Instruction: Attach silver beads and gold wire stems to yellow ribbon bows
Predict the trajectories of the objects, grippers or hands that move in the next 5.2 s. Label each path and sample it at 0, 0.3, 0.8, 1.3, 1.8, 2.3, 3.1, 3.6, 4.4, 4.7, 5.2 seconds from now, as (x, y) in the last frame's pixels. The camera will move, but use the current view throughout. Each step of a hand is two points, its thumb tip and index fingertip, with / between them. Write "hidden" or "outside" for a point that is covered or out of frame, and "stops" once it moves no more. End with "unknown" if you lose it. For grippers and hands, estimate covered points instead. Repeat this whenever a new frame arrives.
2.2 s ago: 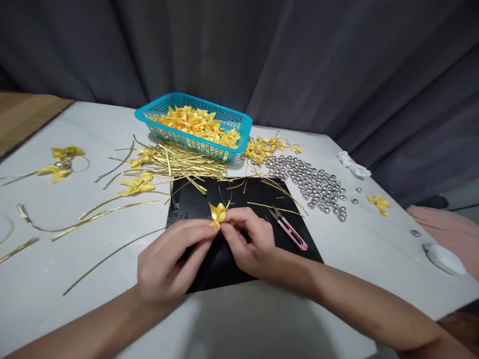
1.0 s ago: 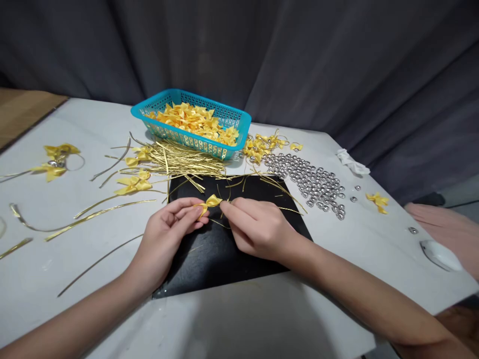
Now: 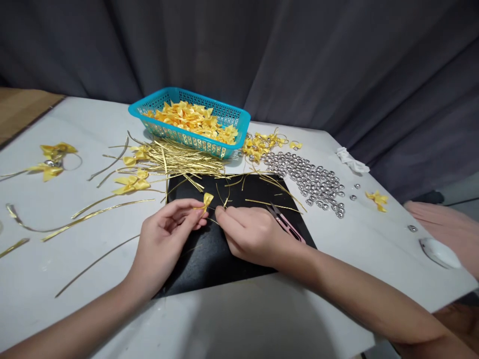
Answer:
yellow ribbon bow: (207, 202) (205, 206) (210, 210) (212, 212) (208, 200) (208, 201) (211, 204) (211, 203) (213, 204) (213, 207) (214, 213)
left hand: (207, 208)/(203, 208) (203, 220)/(209, 218) (197, 224)/(205, 220) (197, 224)/(203, 222) (209, 206)/(204, 205) (210, 206)/(206, 205) (211, 207)/(206, 206) (210, 207)/(206, 207) (210, 209)/(207, 208) (203, 226)/(210, 222) (200, 236)/(224, 235)
right hand: (225, 219)/(218, 224) (228, 223)/(211, 220) (212, 218)/(206, 214) (223, 224)/(213, 225) (222, 211)/(213, 206) (228, 209)/(221, 213) (230, 208)/(225, 213) (232, 210)/(222, 214) (230, 215)/(220, 222) (227, 222)/(213, 224) (221, 223)/(208, 221)

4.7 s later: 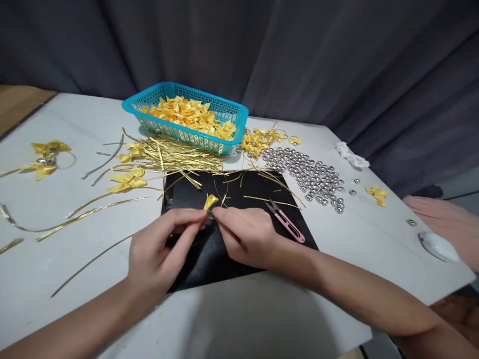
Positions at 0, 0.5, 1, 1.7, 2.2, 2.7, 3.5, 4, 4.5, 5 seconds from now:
yellow ribbon bow: (210, 203) (211, 210) (214, 213) (212, 216) (203, 205) (208, 222) (208, 220) (209, 218) (213, 209) (214, 209)
needle with gold thread: (210, 215) hidden hidden (199, 219) (216, 225) (222, 232) hidden hidden (247, 192) (260, 191)
left hand: (199, 224)/(207, 219) (196, 233)/(221, 232) (198, 236)/(221, 239) (204, 238)/(212, 240) (197, 220)/(202, 225) (201, 222)/(208, 228) (205, 234)/(215, 246) (203, 232)/(213, 241) (203, 225)/(213, 228) (204, 225)/(212, 227)
right hand: (224, 219)/(210, 221) (218, 220)/(205, 219) (216, 222)/(205, 229) (216, 226)/(208, 238) (212, 213)/(206, 201) (206, 210)/(197, 216) (222, 221)/(206, 235) (206, 218)/(192, 210) (261, 175)/(245, 200) (306, 123)/(291, 169)

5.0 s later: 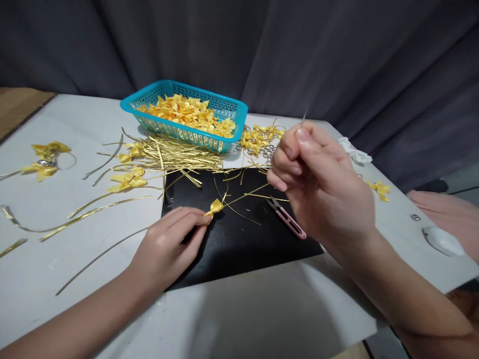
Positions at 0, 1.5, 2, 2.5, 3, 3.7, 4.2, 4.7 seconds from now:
yellow ribbon bow: (215, 207) (208, 218) (208, 218) (208, 218) (208, 218) (208, 218) (208, 218) (254, 206)
silver bead: hidden hidden hidden (254, 192) (240, 211) (226, 222) (234, 228) hidden
needle with gold thread: (260, 187) hidden hidden hidden (230, 228) (236, 216) (243, 202) (268, 183)
right hand: (306, 117)/(292, 164) (320, 187)/(305, 183) (309, 194)/(304, 197) (264, 181)/(255, 191) (239, 200)/(230, 210) (229, 222)/(217, 217) (260, 183)/(256, 196) unknown

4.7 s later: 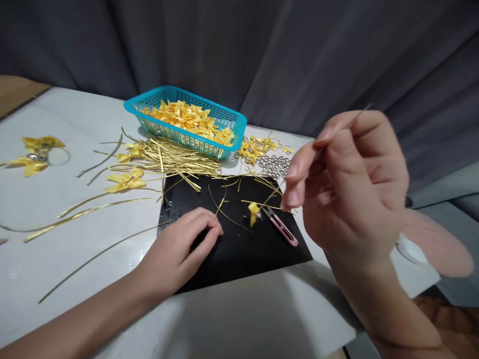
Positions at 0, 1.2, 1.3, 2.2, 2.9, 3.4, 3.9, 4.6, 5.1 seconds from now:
yellow ribbon bow: (254, 211) (212, 229) (210, 232) (212, 236) (219, 213) (189, 238) (208, 239) (197, 243) (208, 211)
silver bead: hidden (210, 222) hidden hidden (218, 209) (200, 229) (218, 231) (217, 238) (218, 218)
needle with gold thread: (276, 191) (261, 205) (259, 207) (271, 216) (274, 208) (242, 217) (256, 214) (263, 218) (270, 204)
left hand: (217, 228)/(219, 238) (223, 228)/(218, 238) (219, 231)/(215, 241) (218, 223)/(222, 236) (219, 218)/(208, 216) (197, 219)/(193, 235) (213, 233)/(208, 229) (210, 228)/(205, 235) (224, 218)/(227, 210)
right hand: (341, 123)/(330, 143) (313, 167)/(309, 173) (309, 169)/(307, 175) (339, 176)/(337, 182) (351, 175)/(345, 180) (278, 177)/(275, 192) (292, 165)/(289, 183) (309, 161)/(311, 174) (321, 156)/(319, 173)

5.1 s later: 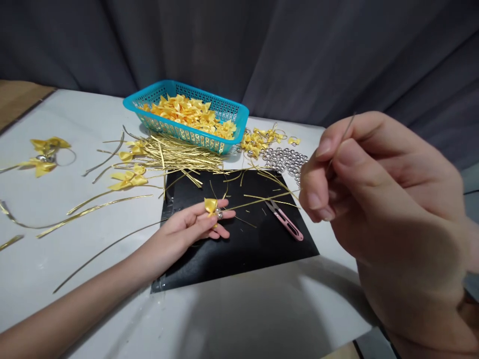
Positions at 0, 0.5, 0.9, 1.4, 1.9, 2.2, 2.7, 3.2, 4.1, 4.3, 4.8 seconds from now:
yellow ribbon bow: (211, 206) (217, 206) (221, 213) (214, 216) (210, 216) (205, 211) (197, 205) (187, 205) (225, 211) stops
silver bead: (219, 213) (221, 220) (225, 226) (219, 217) (214, 208) (208, 205) (203, 197) (206, 204) (223, 219) stops
needle with gold thread: (266, 198) (264, 197) (253, 208) (254, 204) (256, 203) (254, 200) (248, 200) (245, 200) (263, 203) (256, 206) (239, 220)
left hand: (224, 214)/(229, 206) (219, 214)/(222, 214) (216, 210)/(213, 211) (211, 204)/(208, 207) (218, 217)/(203, 204) (216, 213)/(202, 215) (211, 207)/(192, 206) (208, 211)/(196, 205) (225, 218)/(218, 217) (227, 224)/(219, 219) (225, 215)/(217, 219)
right hand: (323, 144)/(320, 163) (289, 156)/(288, 167) (268, 177)/(269, 189) (280, 170)/(283, 182) (289, 173)/(294, 185) (290, 175)/(289, 187) (280, 179)/(284, 192) (271, 179)/(279, 190) (293, 177)/(293, 190) (297, 195)/(281, 202) (256, 215)/(245, 220)

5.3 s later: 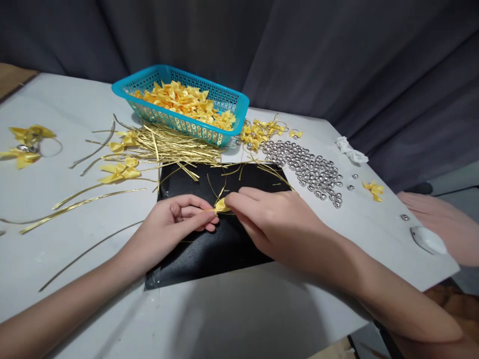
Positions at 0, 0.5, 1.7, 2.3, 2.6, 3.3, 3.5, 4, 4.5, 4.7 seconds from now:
yellow ribbon bow: (221, 206) (220, 208) (220, 207) (220, 207) (218, 204) (208, 198) (208, 198) (208, 195) (212, 200) (215, 202)
needle with gold thread: hidden hidden hidden hidden (225, 218) (220, 196) (220, 197) hidden hidden hidden
left hand: (222, 211)/(215, 217) (222, 212)/(215, 217) (220, 212)/(215, 218) (221, 212)/(215, 217) (219, 211)/(214, 214) (204, 209)/(202, 211) (204, 212)/(202, 213) (212, 204)/(203, 188) (217, 207)/(212, 203) (221, 211)/(214, 209)
right hand: (244, 214)/(236, 219) (243, 215)/(237, 222) (244, 217)/(234, 220) (243, 216)/(234, 220) (242, 222)/(234, 224) (227, 217)/(219, 223) (226, 217)/(216, 222) (222, 209)/(217, 211) (218, 215)/(220, 219) (214, 220)/(217, 223)

